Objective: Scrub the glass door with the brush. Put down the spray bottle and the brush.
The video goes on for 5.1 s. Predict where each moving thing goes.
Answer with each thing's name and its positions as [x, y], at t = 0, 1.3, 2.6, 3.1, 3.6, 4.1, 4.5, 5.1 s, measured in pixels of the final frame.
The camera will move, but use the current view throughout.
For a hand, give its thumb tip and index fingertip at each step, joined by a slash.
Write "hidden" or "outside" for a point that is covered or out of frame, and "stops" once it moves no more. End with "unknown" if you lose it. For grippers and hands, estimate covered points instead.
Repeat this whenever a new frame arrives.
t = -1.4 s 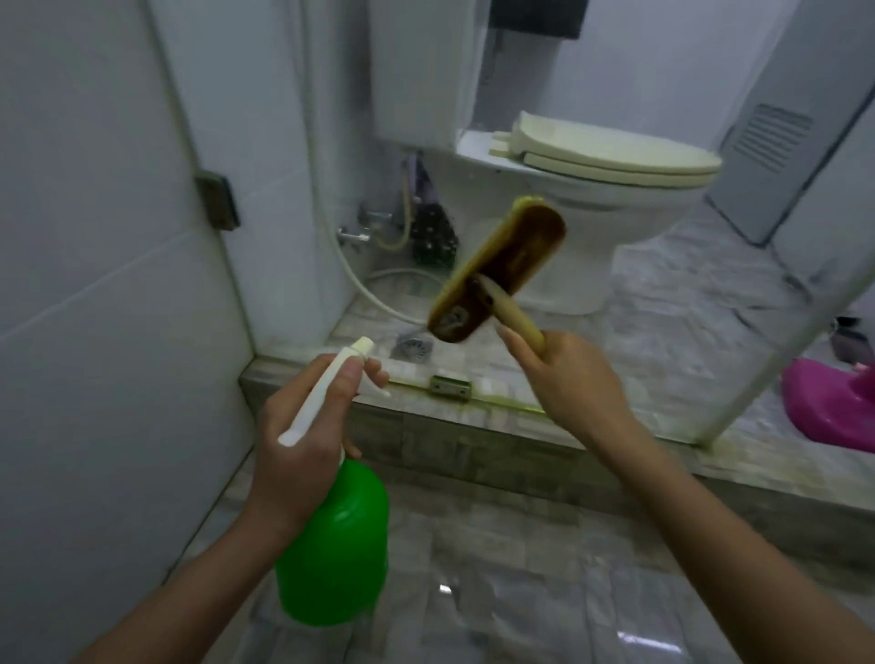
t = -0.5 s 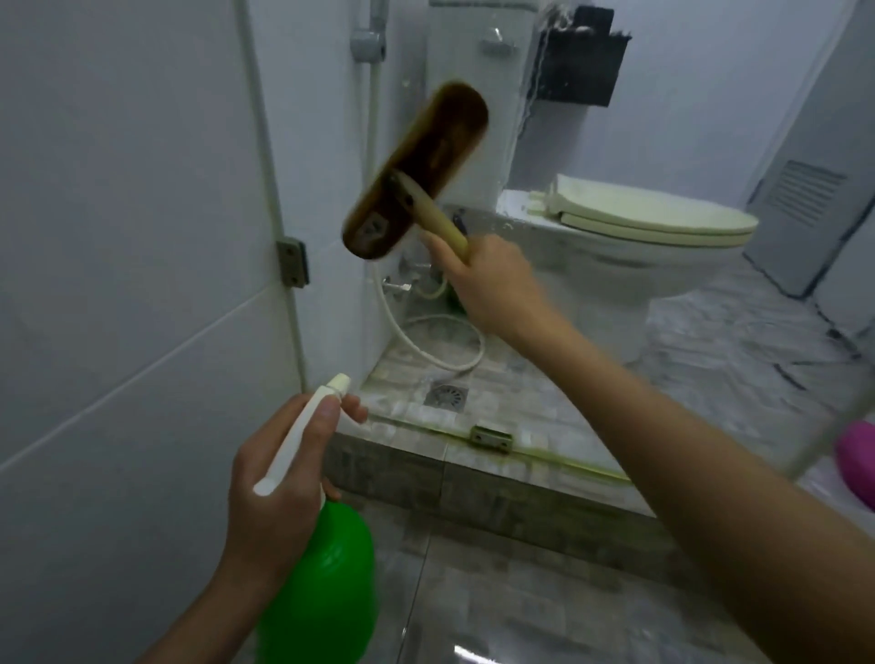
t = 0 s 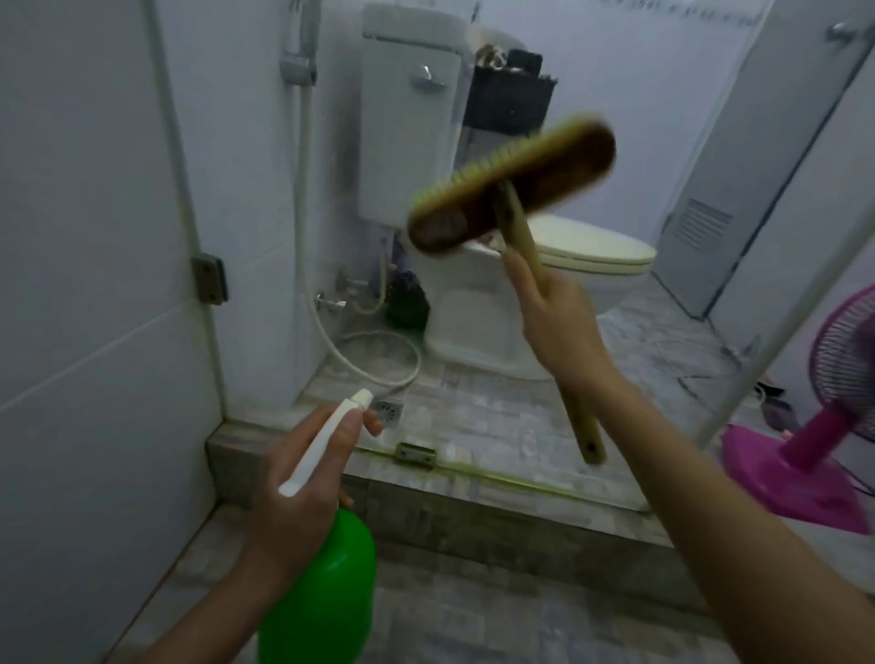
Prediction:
green spray bottle with white trigger: [321, 561] [412, 582] [398, 584] [353, 565] outside hidden hidden hidden
wooden scrub brush with yellow bristles: [511, 203] [615, 439] [521, 499] [514, 494] outside hidden hidden hidden
left hand: [346, 415]/[376, 427] [440, 479]/[459, 481] [419, 550]/[420, 492] [376, 565]/[350, 508] outside unknown
right hand: [505, 258]/[517, 311] [605, 466]/[599, 519] [514, 522]/[514, 576] [511, 518]/[511, 525] [480, 626]/[418, 606] unknown

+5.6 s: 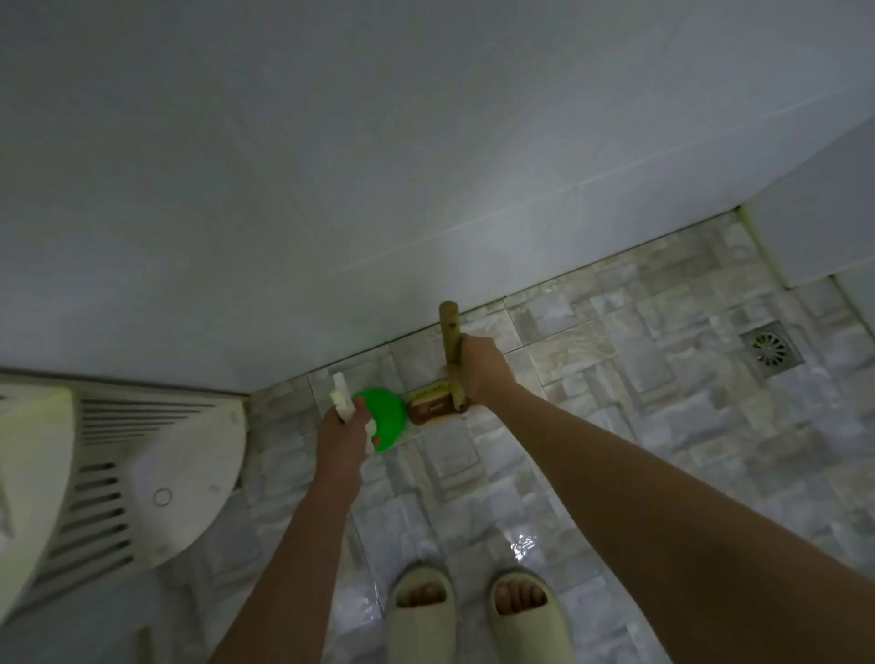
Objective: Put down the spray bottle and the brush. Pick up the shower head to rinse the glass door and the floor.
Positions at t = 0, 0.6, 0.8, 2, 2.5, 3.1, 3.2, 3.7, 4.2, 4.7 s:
left hand: [365, 402]/[364, 405] [367, 421]/[346, 406] [399, 444]/[381, 415] unknown
right hand: [446, 368]/[455, 361] [469, 377]/[471, 343] [536, 405]/[533, 384] unknown

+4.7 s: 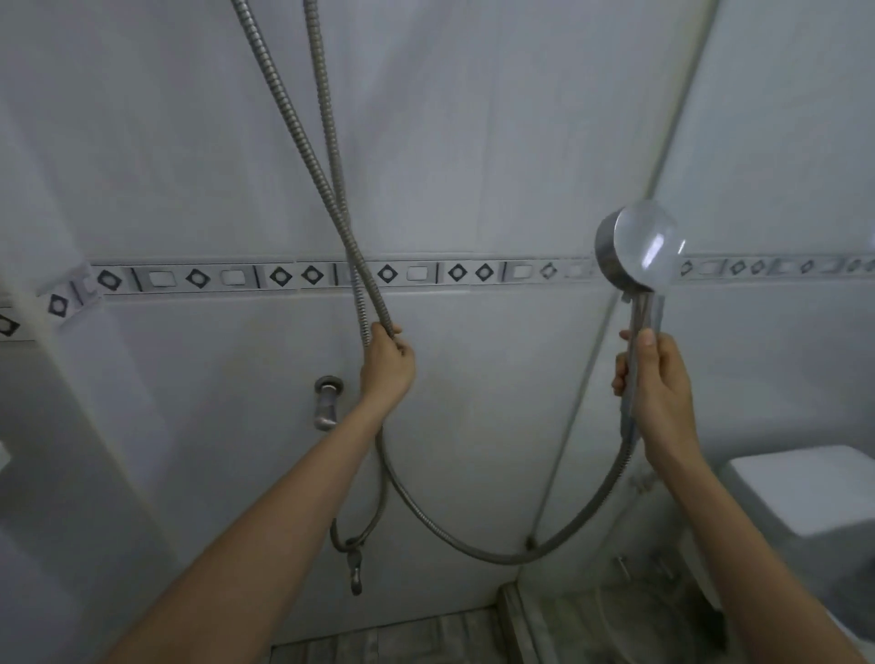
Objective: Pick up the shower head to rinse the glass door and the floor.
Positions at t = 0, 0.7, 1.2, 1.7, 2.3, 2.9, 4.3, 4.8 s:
chrome handheld shower head: [644, 281] outside hidden hidden hidden hidden hidden hidden
flexible metal shower hose: [386, 459] [579, 374] [635, 149] [629, 58] [740, 126] outside outside outside
left hand: [399, 342]/[396, 333] [607, 397]/[619, 398] [663, 176]/[685, 165] [657, 83]/[679, 57] [788, 162]/[820, 134] outside outside outside
right hand: [646, 328]/[620, 337] outside unknown

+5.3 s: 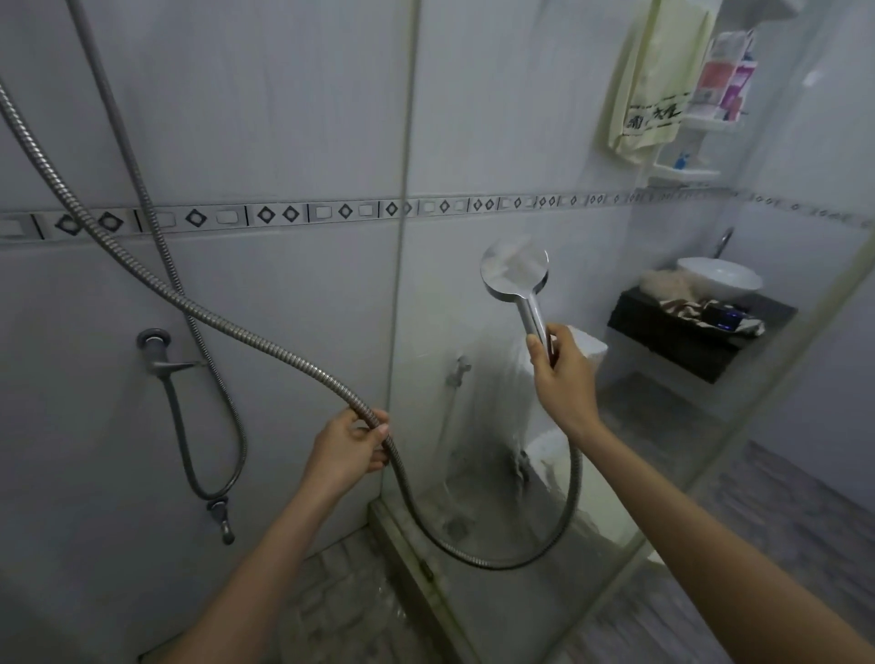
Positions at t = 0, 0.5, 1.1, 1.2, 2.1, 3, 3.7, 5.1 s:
chrome handheld shower head: [524, 293] [448, 240] [434, 358] [437, 374] outside outside outside outside
flexible metal shower hose: [368, 416] [321, 417] [278, 490] [276, 506] outside outside outside outside
left hand: [381, 427]/[386, 424] [338, 432]/[339, 424] [290, 491]/[292, 496] [286, 509]/[285, 512] outside outside outside outside
right hand: [530, 336]/[533, 333] [449, 279]/[454, 285] [435, 393]/[437, 392] [438, 412]/[440, 410] outside outside outside outside

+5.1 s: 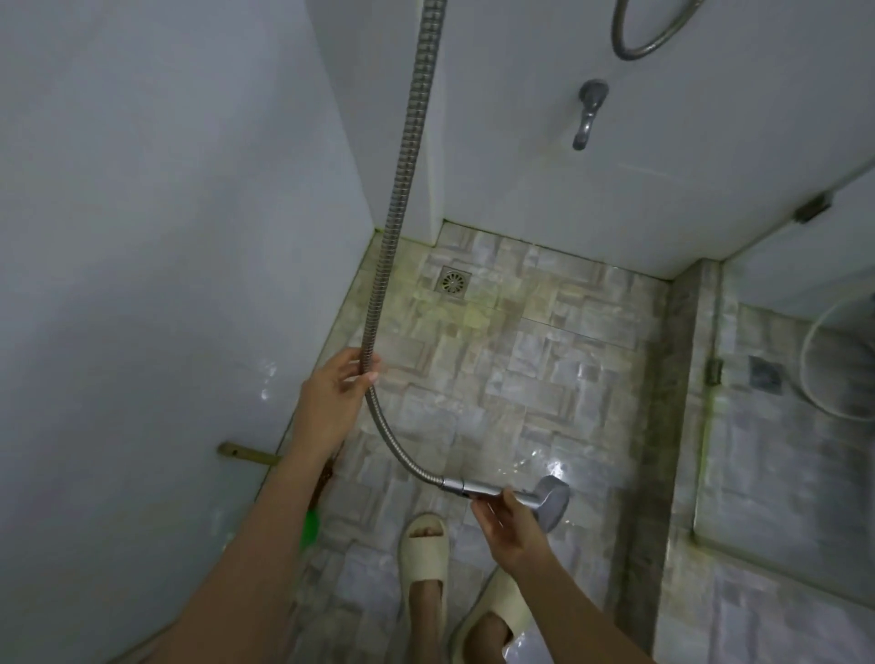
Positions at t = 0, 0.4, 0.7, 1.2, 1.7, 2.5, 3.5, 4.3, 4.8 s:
chrome handheld shower head: [528, 500] [451, 456] [426, 413] [419, 336] [415, 238] [353, 121] [351, 167] [336, 256] [367, 246]
flexible metal shower hose: [366, 367] [278, 347] [256, 330] [257, 285] [262, 250] [283, 225] [268, 259] [237, 311] [278, 323]
left hand: [378, 369]/[378, 359] [285, 353]/[286, 341] [260, 339]/[260, 325] [263, 290]/[262, 276] [267, 232]/[268, 251] [291, 213]/[294, 223] [273, 251]/[273, 254] [238, 309]/[233, 301] [278, 323]/[274, 318]
right hand: [497, 490]/[494, 493] [427, 456]/[417, 456] [399, 419]/[385, 422] [389, 348]/[385, 350] [389, 264]/[397, 262] [357, 164]/[369, 155] [351, 208]/[362, 202] [331, 297]/[335, 295] [357, 288]/[371, 280]

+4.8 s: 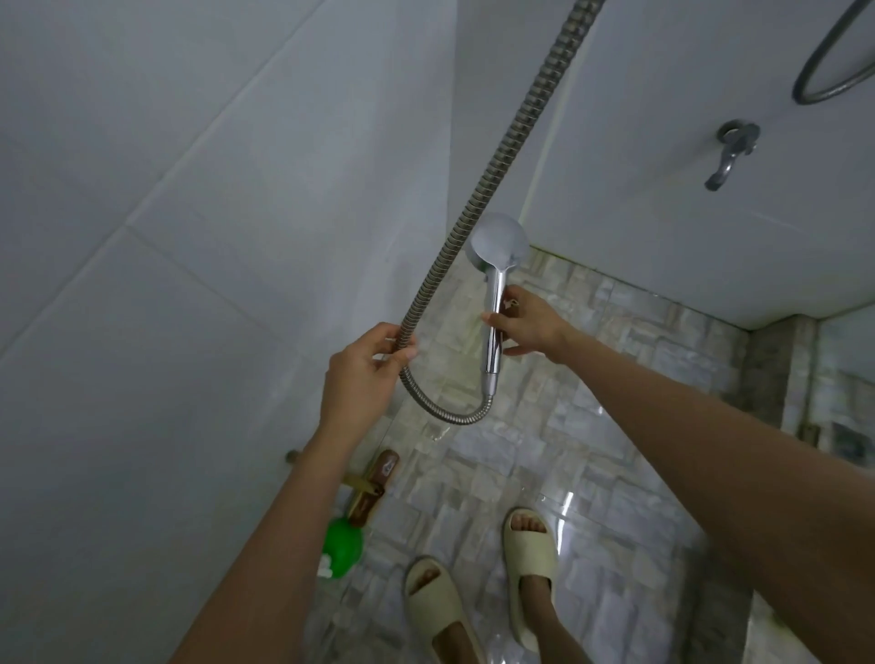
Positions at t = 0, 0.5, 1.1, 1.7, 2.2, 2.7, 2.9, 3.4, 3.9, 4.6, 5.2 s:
chrome handheld shower head: [496, 270] [536, 339] [596, 461] [597, 431] [539, 313] [518, 195] [505, 173] [505, 164] [611, 182] [799, 430] [704, 417]
flexible metal shower hose: [403, 342] [392, 340] [419, 344] [421, 329] [404, 308] [419, 255] [421, 243] [446, 241] [478, 253] [574, 309] [518, 308]
left hand: [415, 345]/[416, 341] [407, 342]/[408, 336] [435, 349]/[437, 345] [439, 332]/[441, 328] [415, 309]/[422, 303] [439, 230]/[434, 254] [442, 216]/[439, 247] [466, 225]/[465, 234] [495, 247]/[489, 255] [594, 313]/[601, 310] [540, 311]/[542, 306]
right hand: [482, 313]/[492, 305] [502, 371]/[507, 364] [563, 454]/[561, 457] [563, 428]/[556, 423] [507, 338]/[513, 335] [504, 235]/[516, 230] [498, 215]/[509, 208] [506, 207]/[512, 194] [588, 219]/[598, 216] [739, 418]/[744, 422] [668, 420]/[657, 418]

